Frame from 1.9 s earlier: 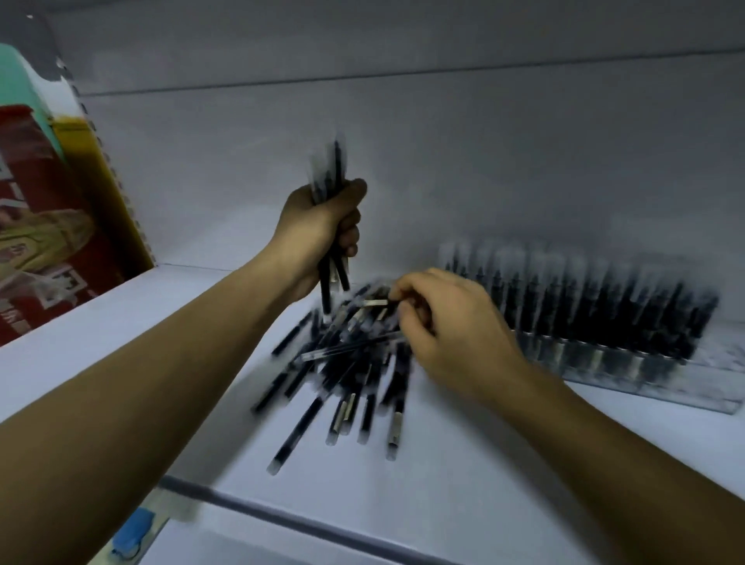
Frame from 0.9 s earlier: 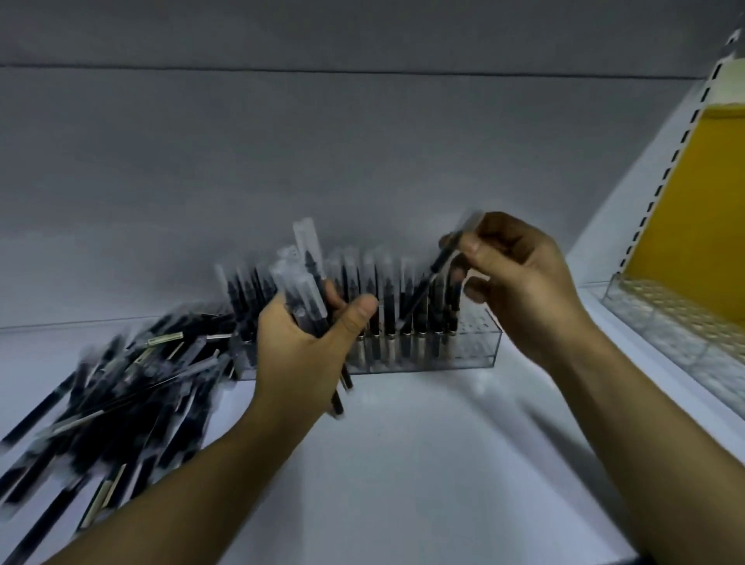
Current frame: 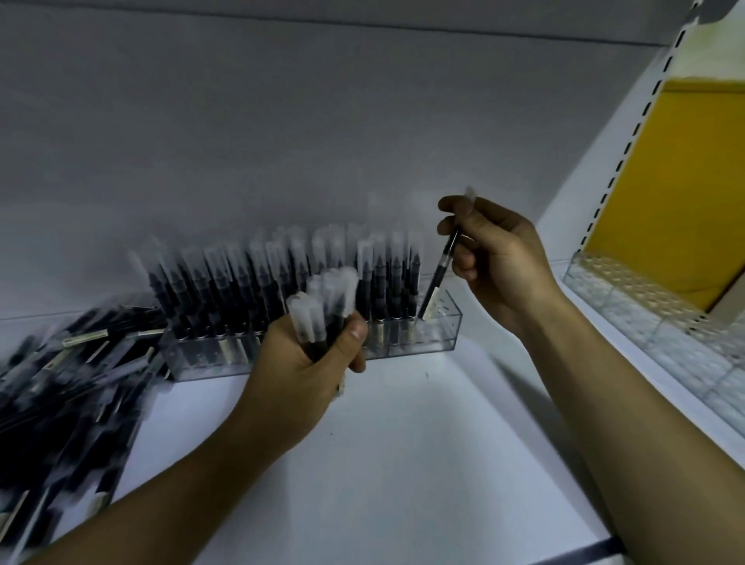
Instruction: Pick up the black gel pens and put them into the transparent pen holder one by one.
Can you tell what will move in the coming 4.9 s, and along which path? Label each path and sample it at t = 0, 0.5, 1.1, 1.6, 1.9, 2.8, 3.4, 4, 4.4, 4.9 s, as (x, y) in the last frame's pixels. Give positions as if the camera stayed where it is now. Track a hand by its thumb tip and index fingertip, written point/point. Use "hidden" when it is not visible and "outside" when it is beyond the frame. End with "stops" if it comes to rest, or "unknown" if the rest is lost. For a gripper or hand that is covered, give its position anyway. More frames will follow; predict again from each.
black gel pen: (446, 256) (421, 276) (456, 238) (438, 243) (424, 259) (421, 264) (418, 268) (418, 268) hidden hidden
black gel pen: hidden hidden hidden hidden hidden (366, 307) (443, 258) (445, 258) (424, 279) hidden
left hand: (356, 320)/(359, 342) (349, 340)/(356, 341) (360, 344)/(374, 341) (353, 343)/(372, 346) (348, 341)/(369, 337) (353, 338)/(366, 338) (359, 334)/(364, 336) (353, 351)/(374, 340) (357, 345)/(380, 337) (354, 339)/(361, 331)
right hand: (456, 205)/(439, 212) (447, 234)/(421, 234) (472, 207)/(474, 189) (449, 211)/(453, 185) (424, 232)/(427, 203) (374, 280)/(376, 269) (470, 206)/(463, 213) (461, 208)/(458, 206) (425, 241)/(425, 215) (394, 260)/(395, 241)

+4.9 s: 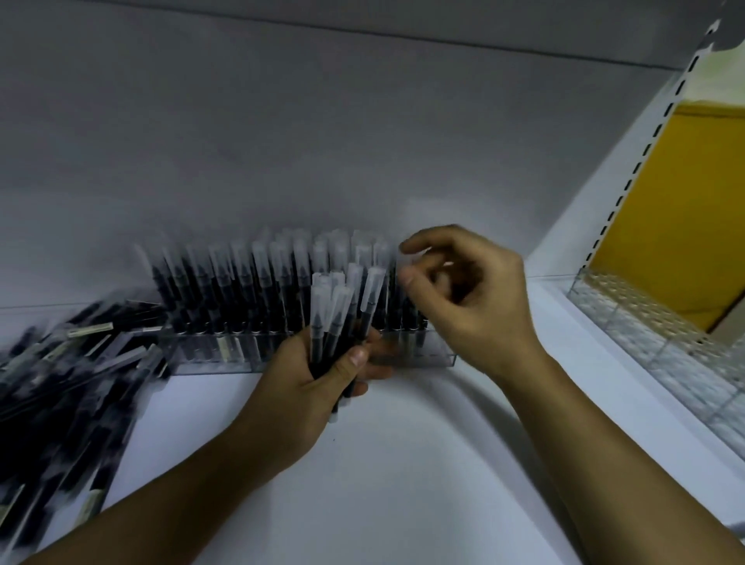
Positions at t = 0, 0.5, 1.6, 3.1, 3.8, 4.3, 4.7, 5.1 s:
bunch of black gel pens: (338, 332) (337, 335) (327, 328) (325, 347) (327, 338) (329, 342) (332, 344) (325, 349)
black gel pen: (363, 324) (365, 319) (455, 267) hidden hidden hidden hidden hidden
black gel pen: hidden hidden hidden (373, 315) (484, 251) (453, 269) (444, 287) hidden
left hand: (360, 345)/(368, 338) (358, 344)/(362, 353) (356, 342)/(374, 329) (359, 349)/(379, 365) (347, 371)/(370, 353) (355, 360)/(376, 353) (360, 358)/(382, 356) (350, 365)/(384, 352)
right hand: (404, 268)/(406, 250) (378, 299)/(379, 281) (471, 216)/(471, 214) (391, 279)/(392, 263) (519, 206)/(511, 192) (470, 222)/(463, 204) (451, 244)/(441, 233) (425, 262)/(412, 252)

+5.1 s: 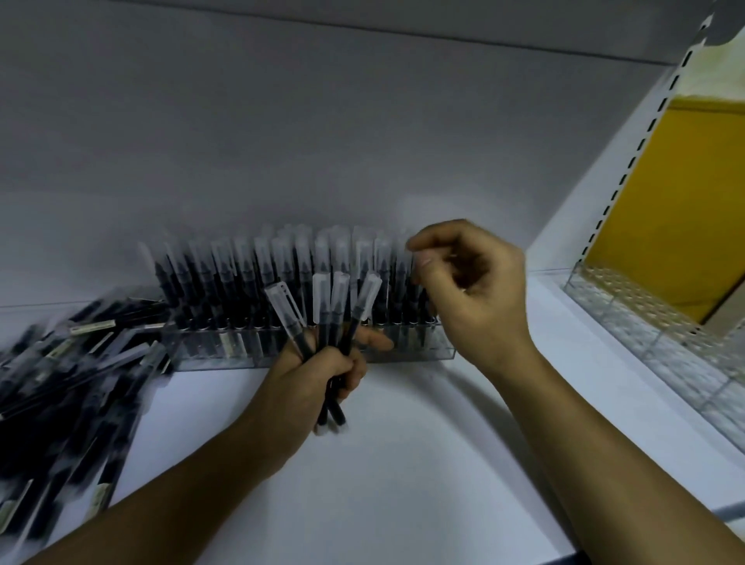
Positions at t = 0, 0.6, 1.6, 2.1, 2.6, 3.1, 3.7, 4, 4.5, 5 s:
bunch of black gel pens: (327, 344) (325, 344) (337, 331) (339, 330) (339, 331) (331, 343) (316, 339) (323, 329) (332, 327) (359, 364)
black gel pen: (350, 332) (357, 329) (474, 251) (453, 269) (444, 287) hidden hidden hidden hidden hidden
black gel pen: hidden hidden hidden hidden hidden (351, 330) (400, 300) (461, 268) (462, 273) (446, 288)
left hand: (352, 359)/(385, 346) (358, 362)/(367, 377) (359, 358)/(384, 358) (360, 346)/(379, 358) (356, 351)/(382, 359) (356, 364)/(366, 372) (342, 355)/(369, 345) (346, 335)/(366, 349) (347, 338)/(367, 357) (364, 366)/(367, 380)
right hand: (425, 257)/(412, 247) (382, 292)/(377, 275) (499, 209)/(501, 194) (462, 222)/(464, 213) (447, 255)/(445, 240) (375, 303)/(356, 272) (424, 253)/(415, 242) (482, 213)/(473, 204) (474, 225)/(469, 213) (441, 271)/(444, 216)

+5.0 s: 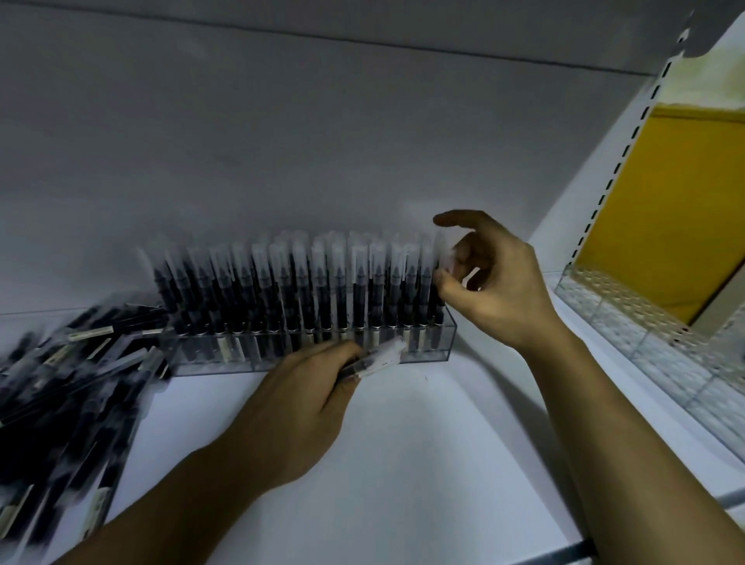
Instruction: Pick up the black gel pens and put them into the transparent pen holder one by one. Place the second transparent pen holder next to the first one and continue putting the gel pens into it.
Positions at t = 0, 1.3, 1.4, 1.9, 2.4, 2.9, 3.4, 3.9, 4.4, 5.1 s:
transparent pen holder: (309, 343) (368, 313) (380, 309) (386, 291) stops
transparent pen holder: (659, 348) (659, 348) (659, 348) (659, 348) (659, 348) (646, 351) (638, 350) (348, 340) (320, 353) (323, 351)
bunch of black gel pens: (355, 366) (326, 340) (327, 340) (334, 330) (345, 326) (451, 313) (422, 299) (163, 261) (140, 247) hidden
left hand: (360, 368)/(363, 382) (322, 344)/(336, 324) (322, 342)/(336, 321) (328, 335)/(332, 305) (339, 333)/(346, 324) (459, 321)/(470, 325) (435, 301)/(445, 325) (197, 257)/(219, 269) (144, 253)/(149, 251) (130, 289)/(143, 288)
right hand: (434, 275)/(436, 221) (466, 311)/(466, 274) (474, 309)/(477, 268) (465, 283)/(493, 265) (464, 284)/(490, 261) (622, 313)/(641, 285) (604, 355)/(598, 299) (340, 361)/(326, 300) (316, 375)/(290, 308) (259, 209)/(260, 217)

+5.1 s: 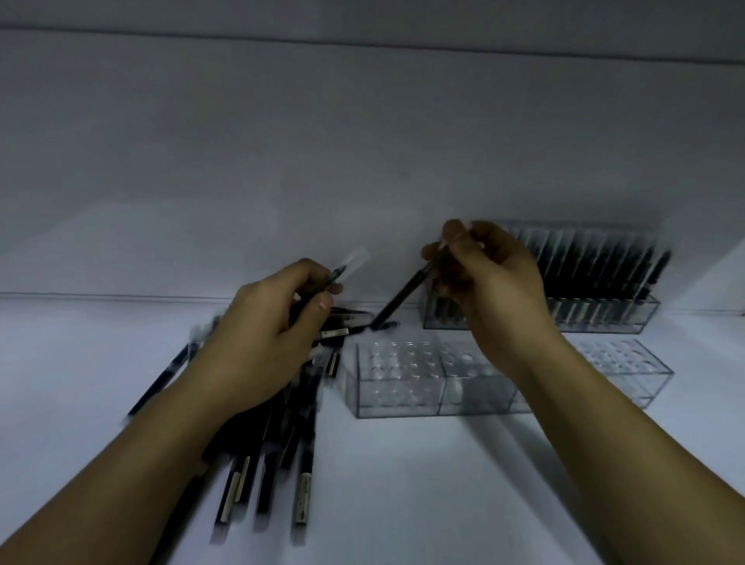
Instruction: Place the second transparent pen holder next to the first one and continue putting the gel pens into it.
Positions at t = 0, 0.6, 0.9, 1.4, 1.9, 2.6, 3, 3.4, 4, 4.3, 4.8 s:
transparent pen holder: (506, 377) (524, 385) (526, 388) (526, 388) (526, 388) (529, 388) (531, 388) (540, 412) stops
black gel pen: (413, 283) (418, 288) (396, 308) (381, 336) (383, 325) stops
black gel pen: (319, 288) (353, 348) (333, 314) (322, 280) (365, 287) (403, 300) (386, 326) (383, 345) stops
bunch of black gel pens: hidden hidden hidden hidden hidden hidden hidden hidden hidden (182, 402) (165, 404)
left hand: (334, 294)/(342, 294) (386, 387)/(374, 360) (349, 301)/(335, 331) (324, 298)/(326, 284) (358, 322)/(354, 298) (384, 391)/(382, 320) (385, 387)/(382, 334) (369, 387)/(373, 322) (249, 389)/(262, 370) (207, 357)/(212, 347) (188, 359)/(164, 347)
right hand: (448, 226)/(448, 234) (425, 235)/(440, 238) (383, 266)/(410, 253) (358, 294)/(385, 282) (386, 259)/(387, 238) (417, 244)/(407, 225) (391, 285)/(385, 246) (389, 294)/(395, 274) (326, 369)/(320, 375) (326, 369)/(316, 378) (292, 400)/(285, 409)

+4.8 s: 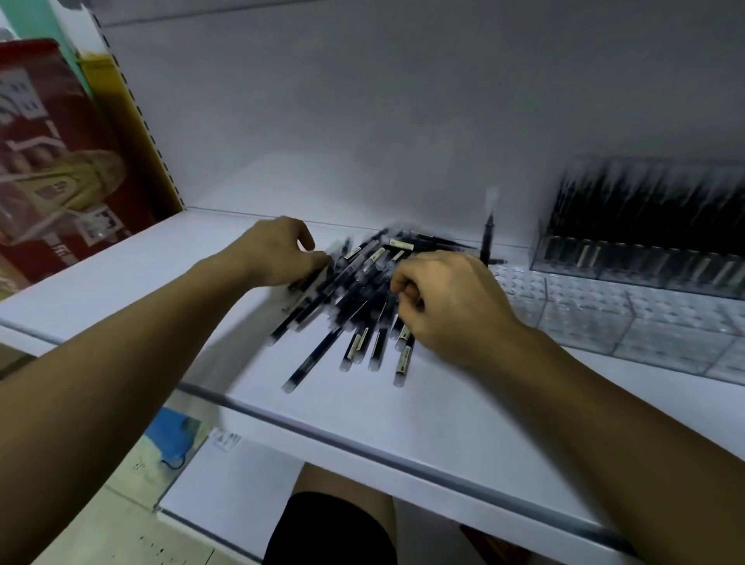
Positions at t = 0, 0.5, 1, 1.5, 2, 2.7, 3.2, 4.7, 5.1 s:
bunch of black gel pens: (314, 285) (314, 275) (325, 249) (300, 236) (289, 231) (359, 153) (452, 189) (378, 176) (380, 174)
black gel pen: hidden hidden hidden hidden (361, 226) outside (558, 38) (518, 220) (494, 243)
left hand: (331, 256)/(315, 249) (339, 283)/(319, 272) (310, 268)/(308, 271) (301, 252)/(288, 256) (288, 250)/(275, 252) (378, 184)/(350, 184) (469, 214)/(466, 207) (406, 140)/(398, 160) (410, 140)/(400, 163)
right hand: (404, 291)/(397, 296) (405, 291)/(396, 296) (400, 291)/(397, 297) (404, 294)/(394, 296) (389, 236)/(385, 209) outside/(512, 16) (570, 57)/(529, 82) (531, 193)/(537, 167) (496, 220)/(505, 184)

